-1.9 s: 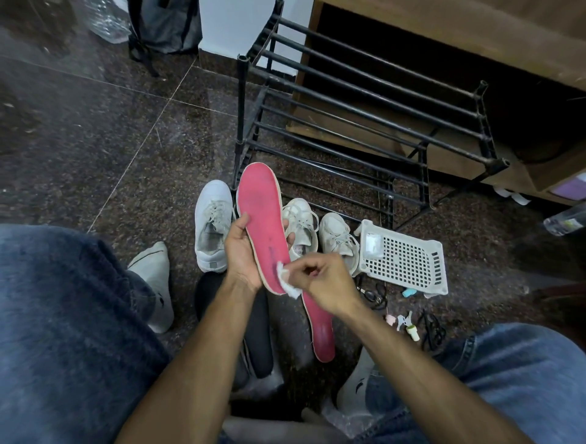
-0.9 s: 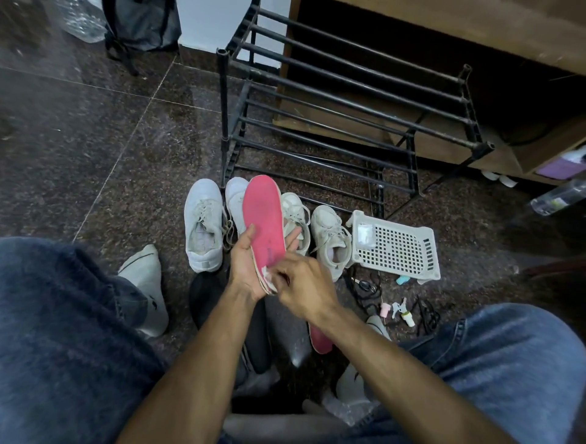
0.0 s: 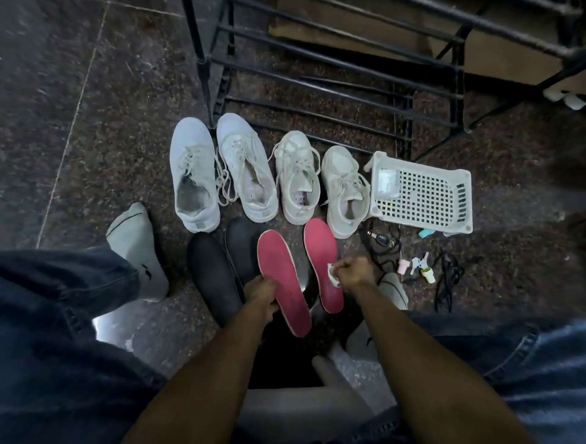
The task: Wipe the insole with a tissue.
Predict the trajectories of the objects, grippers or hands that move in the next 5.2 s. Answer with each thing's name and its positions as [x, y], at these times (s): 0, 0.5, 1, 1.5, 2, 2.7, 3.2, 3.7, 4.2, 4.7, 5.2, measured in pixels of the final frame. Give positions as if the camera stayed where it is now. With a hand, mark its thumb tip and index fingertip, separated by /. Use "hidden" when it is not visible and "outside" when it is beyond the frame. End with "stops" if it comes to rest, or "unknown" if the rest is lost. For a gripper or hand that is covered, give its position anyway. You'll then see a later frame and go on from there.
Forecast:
pink insole: [284, 282] [291, 270] [287, 286] stops
pink insole: [323, 264] [322, 264] [312, 269] [295, 243] [289, 223] [294, 220] [284, 219] [284, 213] [288, 211] [280, 205] [281, 205]
crumpled white tissue: [333, 274] [328, 277] [324, 274] [306, 243] [284, 250] [293, 248] [285, 261] [290, 260] [290, 247] [298, 245] [292, 246]
left hand: [279, 290]/[282, 278] [288, 280]/[291, 267] [286, 271]/[285, 268] [291, 230]/[323, 242] [281, 218]/[317, 226] [281, 215]/[316, 222] [273, 212]/[311, 220] [274, 210]/[309, 213] [277, 213]/[312, 215] [270, 202]/[311, 214] [273, 202]/[309, 212]
right hand: [332, 271]/[331, 274] [324, 269]/[327, 273] [327, 271]/[324, 271] [305, 236]/[303, 237] [291, 246]/[282, 240] [298, 244]/[291, 243] [288, 255]/[278, 255] [295, 257]/[286, 262] [294, 239]/[292, 243] [308, 240]/[310, 237] [297, 255]/[292, 229]

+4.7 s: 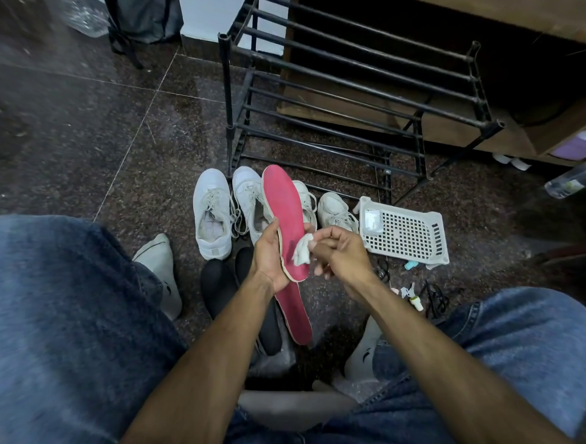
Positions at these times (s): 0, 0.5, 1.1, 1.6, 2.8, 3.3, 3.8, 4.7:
pink insole: [287, 222] [288, 223] [296, 225] [295, 226] [295, 221] [311, 231] [302, 257] [305, 263]
crumpled white tissue: [302, 249] [297, 251] [299, 235] [296, 241] [299, 245] [319, 223] [305, 232] [306, 241]
left hand: [280, 218]/[311, 230] [282, 219]/[309, 228] [287, 225]/[313, 226] [287, 226]/[312, 229] [288, 222]/[316, 224] [305, 233]/[325, 234] [292, 222]/[321, 224] [302, 225]/[329, 230]
right hand: [310, 244]/[311, 243] [301, 258]/[297, 238] [302, 233]/[300, 230] [300, 240]/[296, 234] [303, 243]/[300, 242] [322, 217]/[321, 218] [308, 230]/[301, 223] [305, 237]/[302, 230]

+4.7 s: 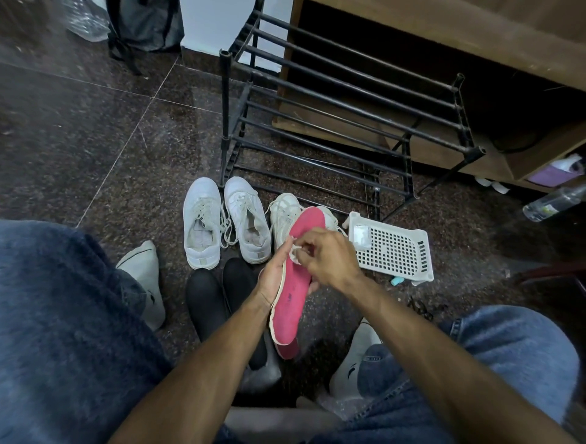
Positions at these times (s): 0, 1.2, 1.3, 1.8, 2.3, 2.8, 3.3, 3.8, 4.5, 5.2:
pink insole: [295, 276] [306, 292] [305, 291] [303, 287] [295, 281] [291, 271] [281, 257] [284, 249] [275, 245] [271, 247]
crumpled white tissue: [296, 254] [321, 230] [311, 233] [318, 243] [308, 241] [291, 249] [281, 268] [287, 253] [275, 276] [269, 283]
left hand: [293, 238]/[319, 244] [310, 272]/[316, 239] [308, 271]/[315, 238] [306, 263]/[310, 236] [295, 239]/[314, 244] [283, 231]/[308, 236] [266, 219]/[291, 227] [277, 237]/[303, 242] [268, 230]/[296, 238] [265, 231]/[292, 235]
right hand: [296, 250]/[292, 243] [325, 221]/[322, 216] [315, 231]/[310, 226] [322, 240]/[320, 235] [312, 239]/[310, 232] [293, 251]/[288, 240] [281, 269]/[279, 257] [287, 253]/[288, 247] [279, 281]/[276, 279] [272, 285]/[268, 286]

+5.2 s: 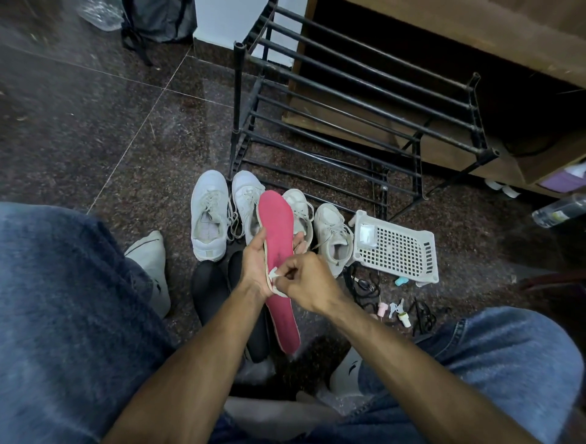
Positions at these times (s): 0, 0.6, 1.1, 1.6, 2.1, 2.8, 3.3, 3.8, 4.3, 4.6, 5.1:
pink insole: [280, 310] [280, 310] [280, 310] [280, 310] [280, 310] [280, 310] [283, 296] [281, 314] stops
pink insole: [278, 242] [280, 234] [277, 234] [279, 240] [304, 250] [290, 283] [319, 304] [306, 304] stops
crumpled white tissue: [275, 277] [294, 260] [283, 262] [273, 273] [308, 211] [296, 293] [324, 313] [311, 316] [350, 270] [373, 237] [368, 232]
left hand: [273, 226]/[299, 231] [273, 224]/[300, 227] [271, 224]/[299, 227] [271, 230]/[299, 236] [295, 242]/[314, 247] [284, 287]/[288, 281] [277, 319]/[281, 307] [275, 333]/[283, 313] [293, 284]/[301, 267] [296, 262]/[308, 243] [292, 263]/[306, 246]
right hand: [278, 280]/[274, 280] [295, 260]/[295, 259] [287, 265]/[286, 263] [277, 275]/[273, 272] [311, 210]/[308, 206] [295, 294]/[294, 289] [322, 305]/[325, 309] [311, 314]/[314, 318] [347, 270]/[350, 267] [373, 238]/[375, 234] [368, 238]/[369, 230]

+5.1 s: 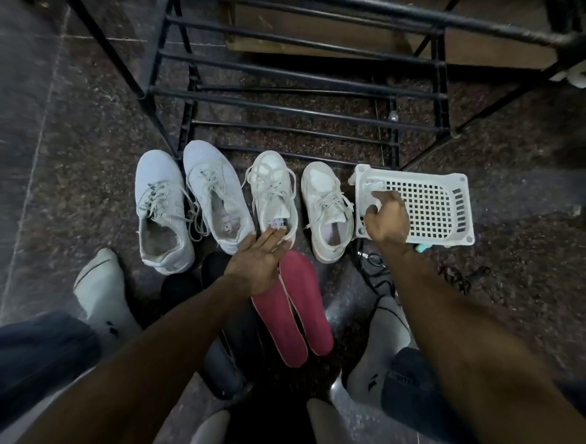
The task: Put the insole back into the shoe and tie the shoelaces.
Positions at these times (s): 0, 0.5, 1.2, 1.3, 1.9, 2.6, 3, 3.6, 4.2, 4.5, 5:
pink insole: [306, 302] [305, 302] [302, 308] [299, 311] [293, 286] [325, 238] [324, 283] [364, 269] [358, 266] [369, 297] [359, 325]
off-white lace-up sneaker: [327, 211] [327, 211] [327, 211] [327, 211] [327, 211] [326, 208] [330, 253] [324, 259] [324, 261] stops
left hand: [274, 263]/[289, 235] [243, 310]/[252, 295] [268, 317]/[269, 322] [281, 313]/[280, 316] [295, 304]/[287, 308] [275, 279]/[294, 250] [287, 284]/[297, 262] [319, 277]/[322, 266] [331, 261]/[329, 258] [334, 265]/[331, 270] [335, 264]/[337, 263]
right hand: [373, 208]/[374, 193] [315, 314]/[315, 300] [308, 323]/[313, 321] [304, 328]/[308, 322] [288, 316]/[309, 293] [323, 261]/[334, 241] [318, 306]/[328, 288] [348, 292]/[355, 283] [348, 292]/[348, 281] [359, 307]/[366, 317] [356, 331]/[365, 333]

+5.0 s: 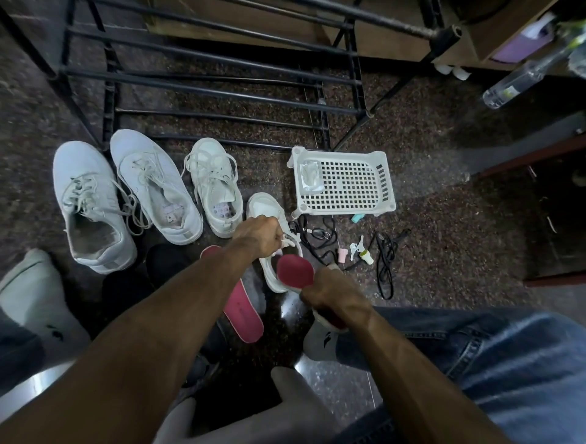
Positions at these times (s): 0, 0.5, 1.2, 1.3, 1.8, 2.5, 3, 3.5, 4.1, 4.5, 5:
pink insole: [308, 286] [288, 271] [282, 265] [283, 265] [283, 258] [302, 280] [291, 263] [282, 264] [287, 271] [283, 260] [280, 262]
right hand: [305, 290]/[314, 292] [272, 272]/[294, 267] [282, 247]/[285, 250] [281, 254]/[285, 255] [286, 255]/[280, 253] [312, 281]/[310, 288] [294, 270]/[304, 267] [281, 258]/[293, 258] [291, 271]/[300, 284] [281, 260]/[288, 263] [279, 257]/[280, 258]

